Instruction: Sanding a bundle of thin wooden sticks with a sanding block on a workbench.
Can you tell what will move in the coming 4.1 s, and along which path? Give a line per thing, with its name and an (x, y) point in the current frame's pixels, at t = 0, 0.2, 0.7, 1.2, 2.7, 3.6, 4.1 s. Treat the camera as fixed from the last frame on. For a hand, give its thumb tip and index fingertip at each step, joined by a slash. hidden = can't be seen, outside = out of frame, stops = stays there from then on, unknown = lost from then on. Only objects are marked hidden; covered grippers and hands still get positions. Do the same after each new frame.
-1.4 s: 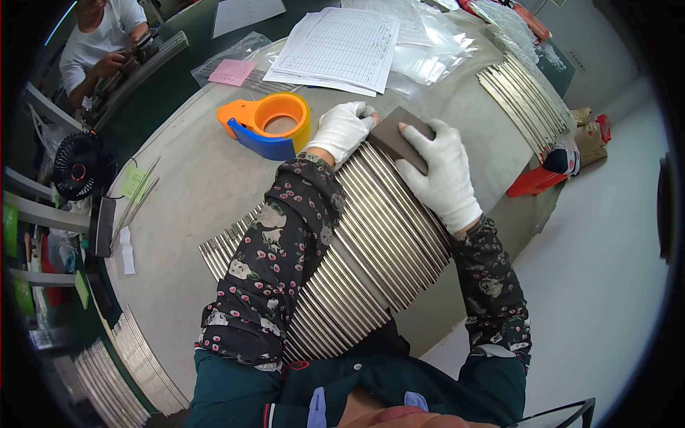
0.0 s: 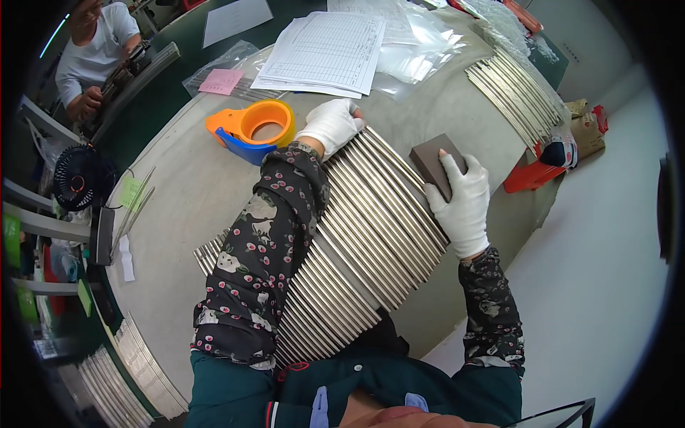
brown sanding block: (437, 163) (437, 162) (399, 129) (431, 142) (442, 161) (384, 153) (397, 140)
right hand: (430, 187)/(444, 153) (431, 186)/(445, 152) (396, 152)/(404, 118) (422, 167)/(435, 132) (432, 184)/(452, 152) (389, 183)/(382, 147) (400, 169)/(397, 135)

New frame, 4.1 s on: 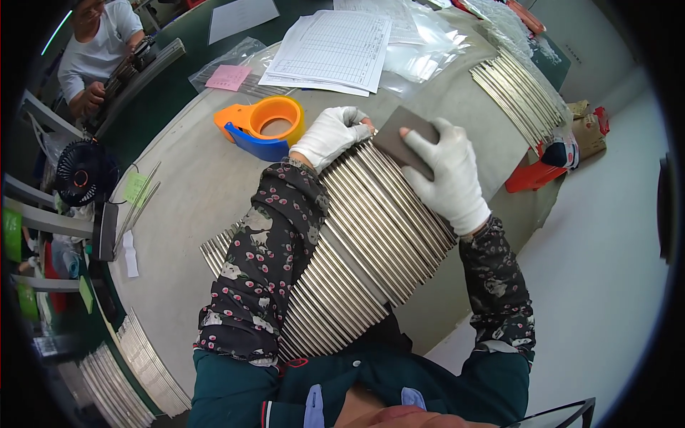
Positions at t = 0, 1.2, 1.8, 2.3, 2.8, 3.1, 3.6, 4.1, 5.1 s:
brown sanding block: (406, 139) (423, 135) (419, 133) (473, 149) (476, 194) (476, 199) (483, 194) (488, 162) (487, 161)
thin shiny rod: (407, 171) (415, 166) (414, 167) (431, 173) (426, 180) (423, 174) (428, 175) (425, 169) (425, 169)
left hand: (374, 130)/(372, 131) (371, 132)/(371, 130) (373, 136)/(371, 134) (376, 135)/(374, 132) (374, 143)/(378, 123) (391, 176)/(394, 140) (407, 185)/(406, 139) (411, 283)/(422, 228) (427, 275)/(435, 224)
right hand: (408, 168)/(406, 134) (420, 161)/(424, 127) (418, 157)/(419, 123) (477, 165)/(479, 143) (494, 208)/(479, 180) (491, 212)/(478, 183) (503, 205)/(480, 189) (504, 172)/(484, 162) (502, 171)/(486, 159)

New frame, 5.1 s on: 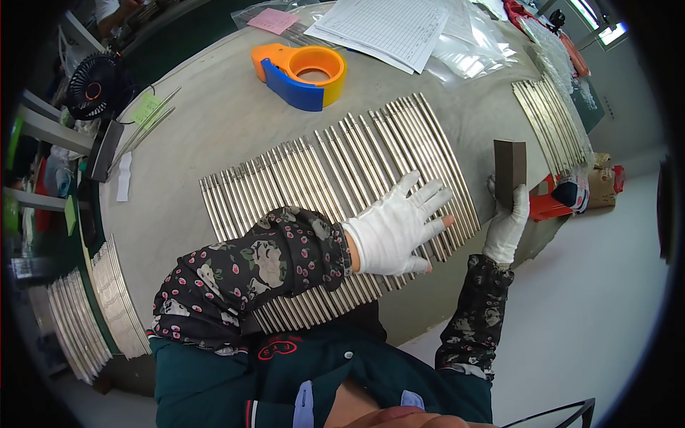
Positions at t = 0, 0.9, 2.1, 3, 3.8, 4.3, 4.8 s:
brown sanding block: (510, 171) (506, 197) (448, 223) (447, 201) (448, 160) stops
thin shiny rod: hidden hidden (400, 181) (404, 188) (408, 201) stops
left hand: (426, 267)/(447, 217) (415, 193)/(423, 161) (364, 129)/(356, 122) (372, 114)/(372, 125) (374, 118)/(375, 127) stops
right hand: (523, 186)/(508, 170) (504, 212)/(520, 190) (430, 241)/(459, 213) (427, 227)/(459, 191) (433, 177)/(455, 145) (438, 176)/(458, 145) (436, 181)/(458, 150)

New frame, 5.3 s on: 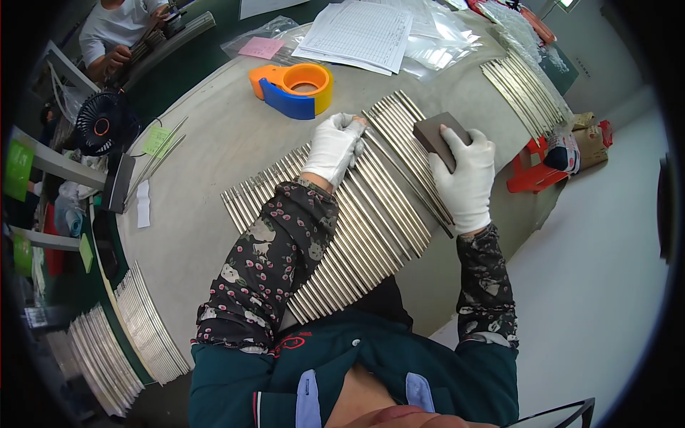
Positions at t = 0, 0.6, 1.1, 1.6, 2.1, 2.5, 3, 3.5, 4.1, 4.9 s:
brown sanding block: (441, 139) (402, 171) (488, 193) (494, 206) (494, 209) (487, 181) (459, 164) (463, 166) (403, 139) (431, 123)
thin shiny rod: (409, 180) (398, 179) (415, 167) (415, 167) (415, 167) (415, 167) hidden hidden hidden hidden
thin shiny rod: hidden hidden (395, 186) (399, 172) (402, 169) (407, 168) (407, 172) (410, 164) (404, 171) (411, 166)
row of thin shiny rods: (345, 217) (345, 217) (345, 217) (349, 213) (351, 211) (358, 206) stops
left hand: (363, 117)/(363, 125) (359, 113)/(358, 122) (362, 107)/(343, 101) (437, 232)/(437, 180) (441, 225)/(451, 178) (365, 111)/(361, 96) (368, 116)/(364, 108) (374, 95)/(370, 97) (372, 100)/(372, 107) (374, 101)/(373, 107)
right hand: (435, 158)/(446, 127) (404, 198)/(403, 164) (477, 214)/(493, 183) (485, 227)/(502, 199) (487, 229)/(503, 201) (465, 199)/(496, 171) (445, 184)/(466, 154) (448, 183)/(470, 157) (403, 165)/(413, 129) (416, 145)/(424, 115)

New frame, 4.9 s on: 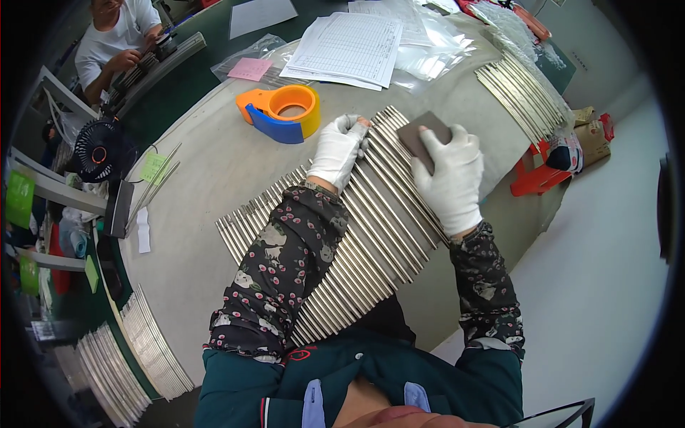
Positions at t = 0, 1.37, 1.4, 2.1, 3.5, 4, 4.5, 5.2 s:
brown sanding block: (425, 139) (394, 145) (408, 136) (404, 171) (434, 143) (425, 137) (444, 155) (452, 158)
right hand: (411, 163)/(417, 132) (409, 158)/(415, 127) (406, 161)/(412, 130) (404, 201)/(403, 166) (428, 166)/(438, 134) (418, 161)/(425, 129) (442, 176)/(453, 145) (440, 184)/(449, 153)

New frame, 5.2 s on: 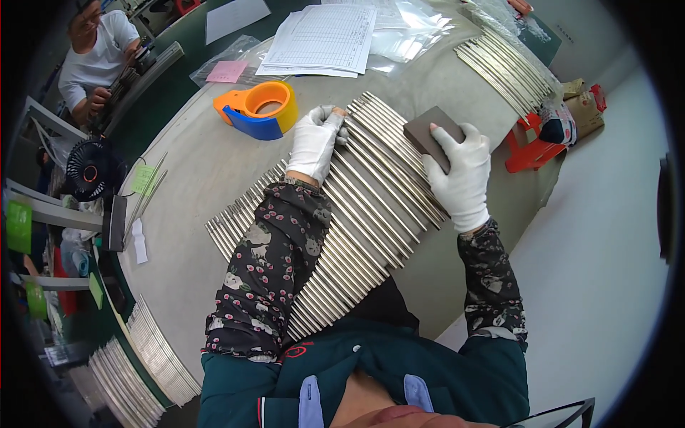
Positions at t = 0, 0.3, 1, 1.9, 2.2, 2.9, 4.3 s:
brown sanding block: (433, 136) (438, 136) (429, 170) (446, 156) (448, 169) (452, 156) (428, 188)
left hand: (341, 107)/(343, 112) (339, 108)/(342, 112) (336, 107)/(338, 110) (372, 128)/(376, 133) (369, 123)/(370, 131) (368, 125)/(367, 130) (362, 121)/(364, 129)
right hand: (424, 164)/(429, 131) (423, 161)/(430, 131) (425, 195)/(431, 160) (428, 178)/(447, 146) (435, 193)/(447, 162) (443, 178)/(454, 149) (425, 215)/(429, 182)

